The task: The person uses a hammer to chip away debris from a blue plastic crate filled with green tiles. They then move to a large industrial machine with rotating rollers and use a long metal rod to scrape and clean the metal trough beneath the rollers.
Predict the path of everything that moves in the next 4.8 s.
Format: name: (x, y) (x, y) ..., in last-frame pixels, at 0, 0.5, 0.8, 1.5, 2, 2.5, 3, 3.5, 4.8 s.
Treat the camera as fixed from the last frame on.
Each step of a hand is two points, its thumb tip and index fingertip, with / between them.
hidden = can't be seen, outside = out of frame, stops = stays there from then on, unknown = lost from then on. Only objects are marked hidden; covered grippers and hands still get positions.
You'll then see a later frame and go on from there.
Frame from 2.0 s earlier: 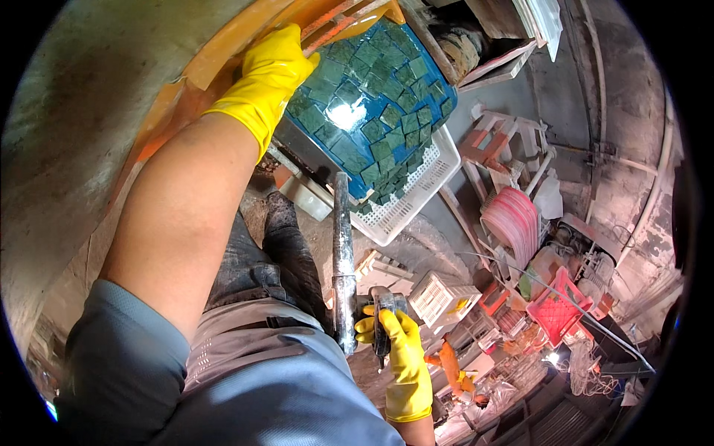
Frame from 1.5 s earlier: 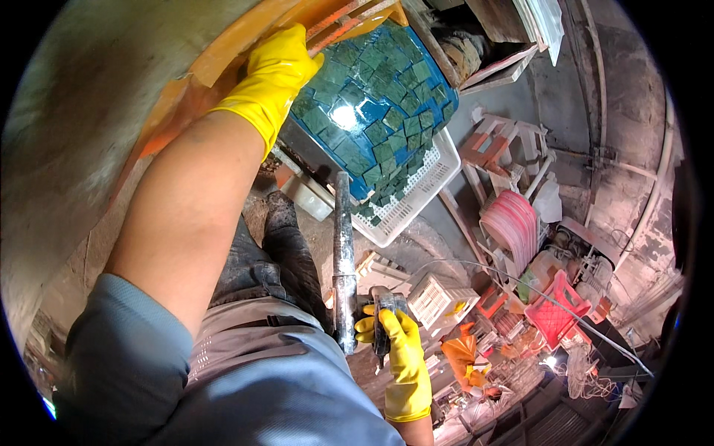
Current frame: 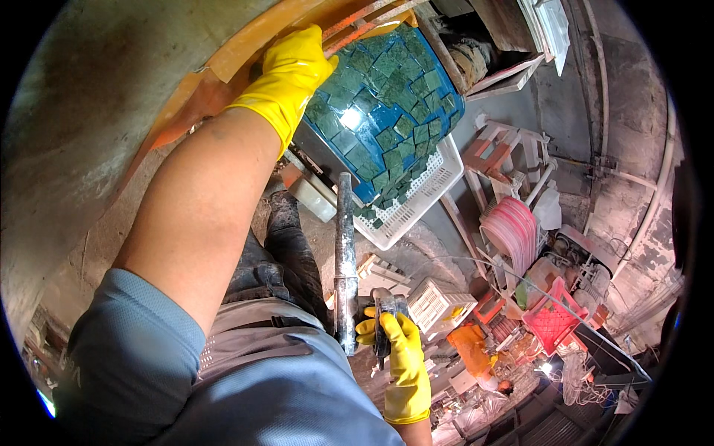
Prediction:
corded air blower with long nozzle: (349, 291) (348, 289) (347, 288) (346, 284) (346, 280) (344, 276) (342, 274) hidden (327, 281)

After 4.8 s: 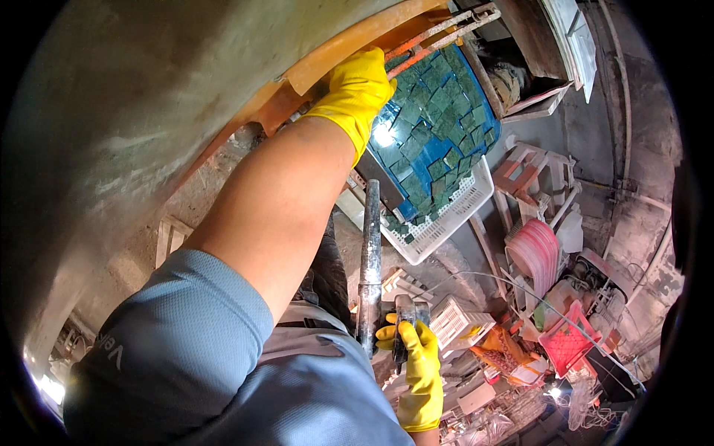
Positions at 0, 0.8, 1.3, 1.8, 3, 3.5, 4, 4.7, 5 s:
corded air blower with long nozzle: (370, 295) (369, 298) (368, 298) (369, 295) (404, 273) (423, 254) (441, 241) (457, 227) (457, 228)
left hand: (393, 82)/(374, 61) (391, 78)/(372, 58) (390, 78)/(370, 59) (388, 78)/(370, 60) (401, 68)/(376, 46) (396, 72)/(371, 46) (394, 73)/(373, 49) stops
right hand: (405, 323)/(392, 319) (401, 327)/(387, 323) (400, 326)/(387, 322) (400, 323)/(388, 320) (432, 301)/(417, 304) (455, 277)/(438, 283) (475, 261)/(459, 265) (488, 245)/(474, 250) (489, 246)/(475, 251)

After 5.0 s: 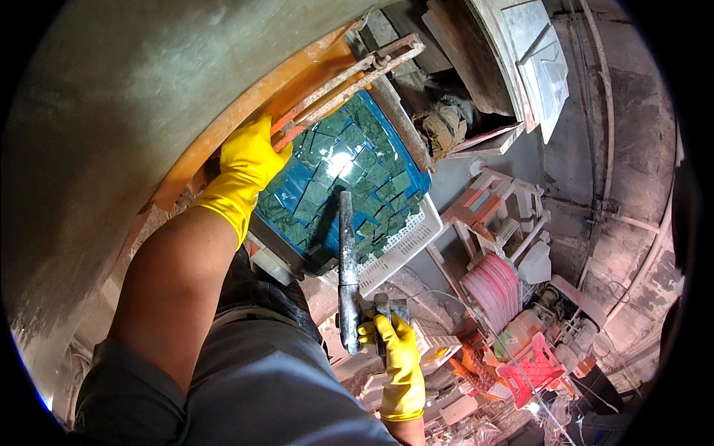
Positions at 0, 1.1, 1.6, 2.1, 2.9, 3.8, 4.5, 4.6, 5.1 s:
corded air blower with long nozzle: (350, 297) (346, 293) (342, 295) (335, 307) (320, 317) (306, 331) (296, 335) (295, 336) (289, 337)
left hand: (286, 143)/(271, 121) (289, 141)/(270, 121) (289, 138)/(272, 123) (291, 135)/(273, 119) (291, 135)/(274, 121) (296, 134)/(278, 118) (299, 132)/(281, 114) stops
right hand: (380, 318)/(371, 317) (377, 313)/(368, 312) (372, 319)/(363, 315) (364, 330)/(354, 327) (347, 342)/(338, 344) (329, 357)/(322, 354) (318, 362)/(314, 357) (316, 362)/(313, 357) (310, 365)/(307, 359)

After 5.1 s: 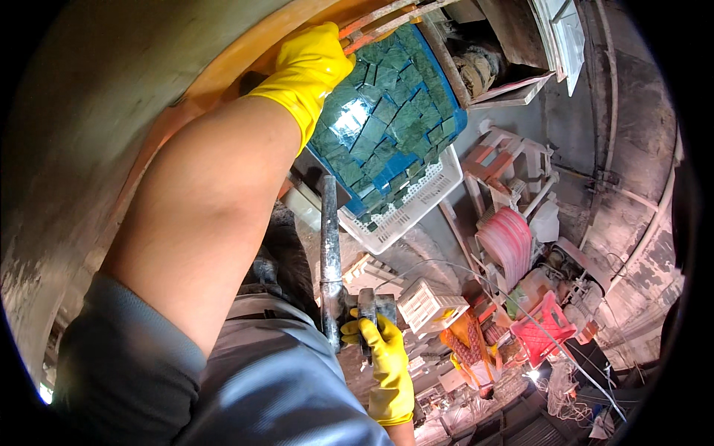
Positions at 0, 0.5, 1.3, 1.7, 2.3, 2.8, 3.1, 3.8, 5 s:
corded air blower with long nozzle: (334, 291) (328, 299) (321, 305) (320, 303) (318, 301) (318, 300) (320, 298) stops
left hand: (351, 55)/(329, 35) (354, 57)/(331, 34) (348, 69)/(327, 39) (346, 68)/(323, 43) (344, 71)/(319, 46) (342, 71)/(315, 48) (341, 71)/(314, 49) (340, 70)/(313, 46) (332, 70)/(304, 46)
right hand: (364, 321)/(355, 316) (357, 328)/(349, 322) (349, 335)/(343, 326) (348, 334)/(343, 325) (348, 332)/(342, 322) (349, 330)/(343, 319) (350, 330)/(345, 318) (351, 330)/(345, 320) (354, 325)/(347, 315)

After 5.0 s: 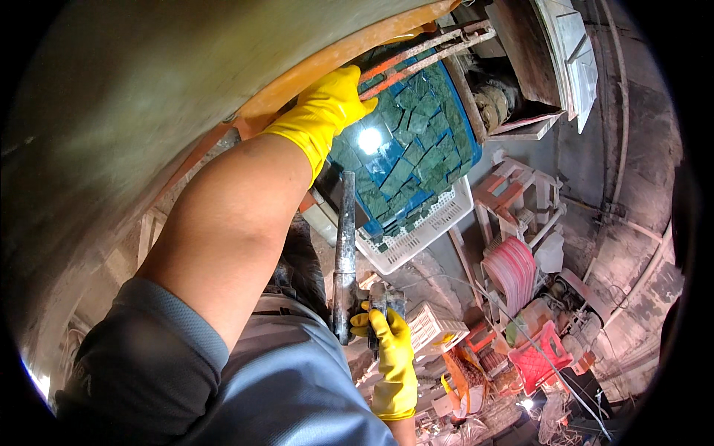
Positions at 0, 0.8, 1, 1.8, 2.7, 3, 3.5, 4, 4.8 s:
corded air blower with long nozzle: (347, 284) (357, 277) (359, 275) (386, 250) (413, 222) (422, 211) (585, 115) (591, 11) (601, 46)
left hand: (374, 102)/(353, 79) (367, 99)/(345, 78) (365, 101)/(343, 79) (363, 103)/(341, 79) (363, 104)/(342, 86) (362, 105)/(342, 87) (359, 108)/(342, 89) (360, 109)/(343, 83) (353, 106)/(333, 84)
right hand: (374, 312)/(366, 306) (383, 304)/(372, 301) (384, 303)/(374, 299) (403, 281)/(392, 283) unknown

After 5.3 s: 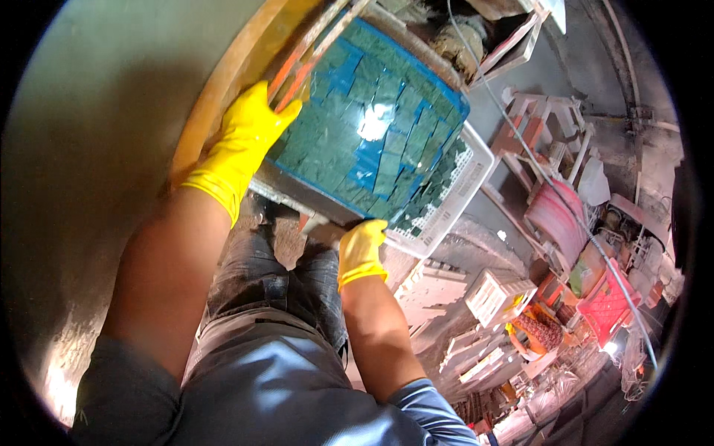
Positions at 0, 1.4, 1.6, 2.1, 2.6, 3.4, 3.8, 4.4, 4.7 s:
left hand: (295, 104)/(271, 89) (279, 123)/(254, 99) (284, 118)/(263, 92) (286, 122)/(265, 99) (281, 108)/(267, 90) (215, 299)/(201, 287) (225, 317)/(223, 316) (140, 294)/(137, 290) (97, 270)/(88, 263)
right hand: (348, 225)/(354, 224) (355, 231)/(361, 221) (360, 226)/(363, 219) (354, 228)/(360, 223) (344, 232)/(353, 221) (352, 208)/(363, 200) (344, 233)/(354, 221) (95, 241)/(87, 224) (63, 148)/(60, 128)

